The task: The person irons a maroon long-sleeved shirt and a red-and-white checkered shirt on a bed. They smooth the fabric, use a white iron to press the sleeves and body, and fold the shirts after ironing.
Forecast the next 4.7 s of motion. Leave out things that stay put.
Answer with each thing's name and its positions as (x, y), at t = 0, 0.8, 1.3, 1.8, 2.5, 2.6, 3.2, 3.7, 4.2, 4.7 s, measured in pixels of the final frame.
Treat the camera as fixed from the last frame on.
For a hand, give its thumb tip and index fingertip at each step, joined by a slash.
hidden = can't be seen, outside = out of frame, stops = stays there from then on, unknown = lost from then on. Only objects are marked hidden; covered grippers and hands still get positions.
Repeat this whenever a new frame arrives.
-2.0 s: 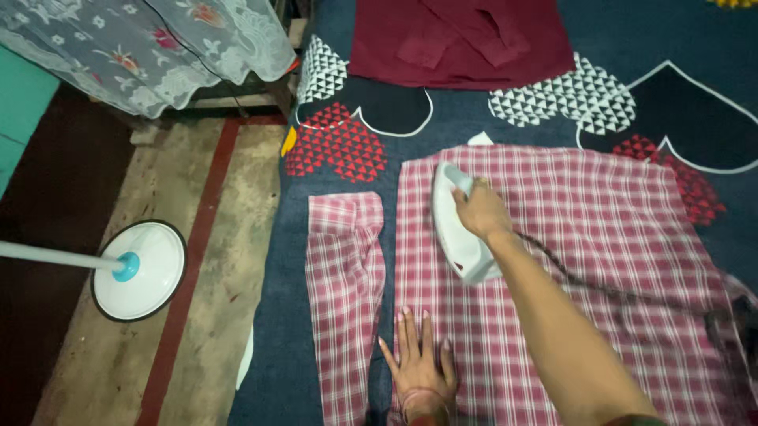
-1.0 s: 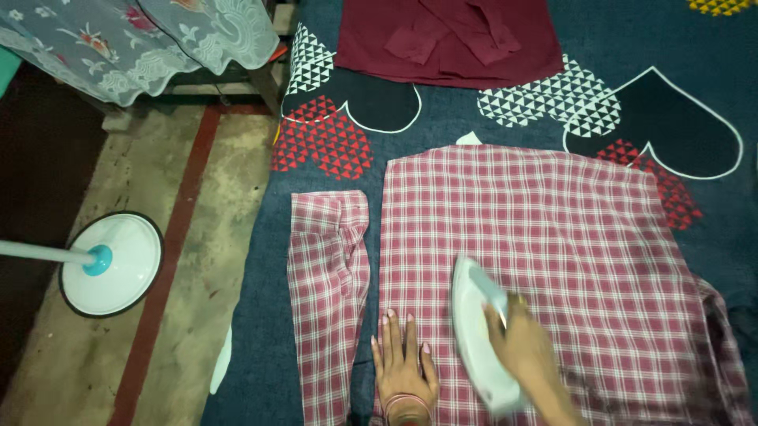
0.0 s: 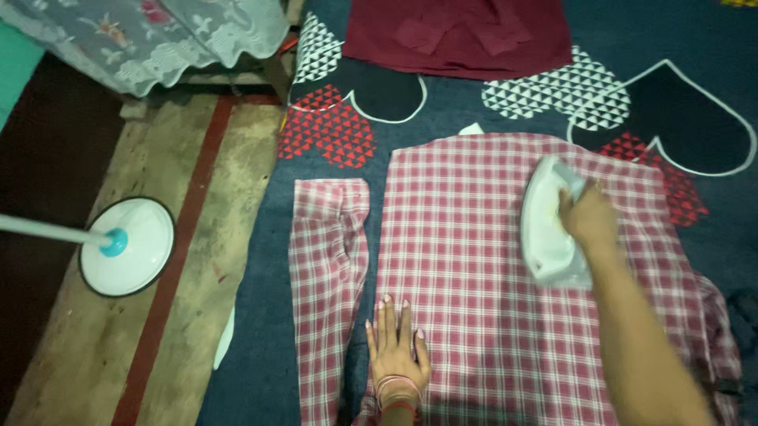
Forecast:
white clothes iron: (554, 222) (589, 318) (621, 249) (640, 230) (573, 291) (564, 325) (499, 334) (445, 358) (417, 409) outside
left hand: (417, 333)/(403, 301) (417, 332)/(404, 303) (414, 332)/(400, 304) (412, 328)/(399, 298) (410, 335)/(397, 306) (410, 337)/(397, 307) (398, 353)/(392, 321) (382, 368)/(379, 335) stops
right hand: (562, 194)/(590, 192) (600, 278)/(631, 275) (632, 215)/(670, 215) (655, 194)/(701, 194) (579, 263)/(607, 268) (569, 293)/(599, 286) (495, 309)/(522, 301) (444, 341)/(468, 330) (413, 404)/(437, 386) outside/(522, 425)

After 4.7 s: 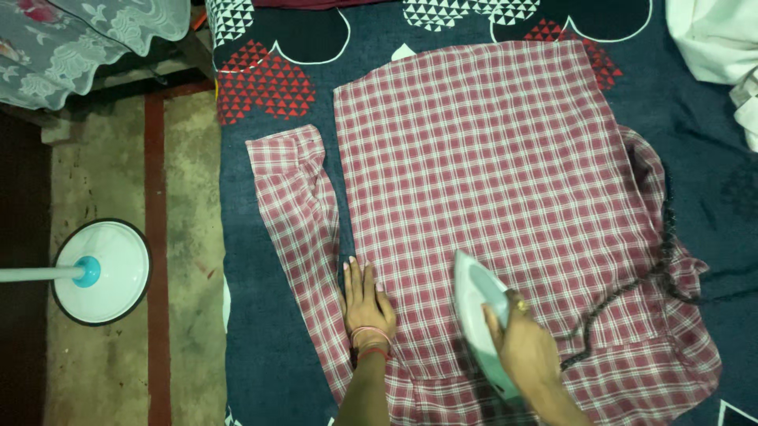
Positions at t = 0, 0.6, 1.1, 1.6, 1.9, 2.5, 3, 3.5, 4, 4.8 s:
white clothes iron: (488, 322) (560, 320) (608, 266) (617, 231) (619, 331) (565, 307) (511, 318) (535, 360) (548, 378) (652, 335)
left hand: (377, 285)/(369, 261) (474, 289)/(455, 261) (480, 293)/(463, 263) (479, 293)/(462, 264) (481, 293)/(463, 264) (454, 308)/(439, 278) (410, 331)/(401, 299) (384, 337)/(376, 307) (384, 346)/(379, 313) (425, 323)/(411, 294)
right hand: (483, 302)/(507, 288) (562, 293)/(590, 287) (610, 241)/(637, 243) (621, 209)/(651, 213) (620, 312)/(651, 310) (554, 284)/(571, 264) (506, 313)/(513, 285) (530, 393)/(521, 351) (546, 410)/(524, 367) (640, 309)/(674, 298)

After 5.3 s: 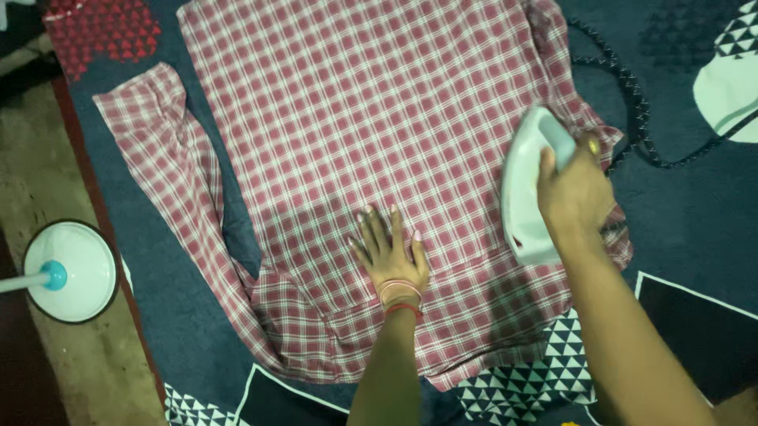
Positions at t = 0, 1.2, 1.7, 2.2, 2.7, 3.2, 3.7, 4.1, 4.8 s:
white clothes iron: (538, 185) (561, 63) outside outside outside outside stops
red-and-white checkered shirt: (385, 154) (385, 154) (385, 154) (385, 154) (385, 154) (385, 154) (385, 154) (385, 154) (407, 142)
left hand: (415, 233)/(392, 204) (494, 170)/(463, 147) (491, 171)/(462, 148) (488, 168)/(457, 147) (485, 170)/(455, 149) (486, 170)/(459, 142) (418, 228)/(410, 198) (404, 286)/(375, 249) (350, 298)/(335, 265)
right hand: (547, 156)/(587, 146) (537, 5)/outside outside (598, 17)/outside outside (563, 68)/(584, 33) (486, 234)/(480, 194) (503, 287)/(494, 234) (591, 205)/(589, 189)

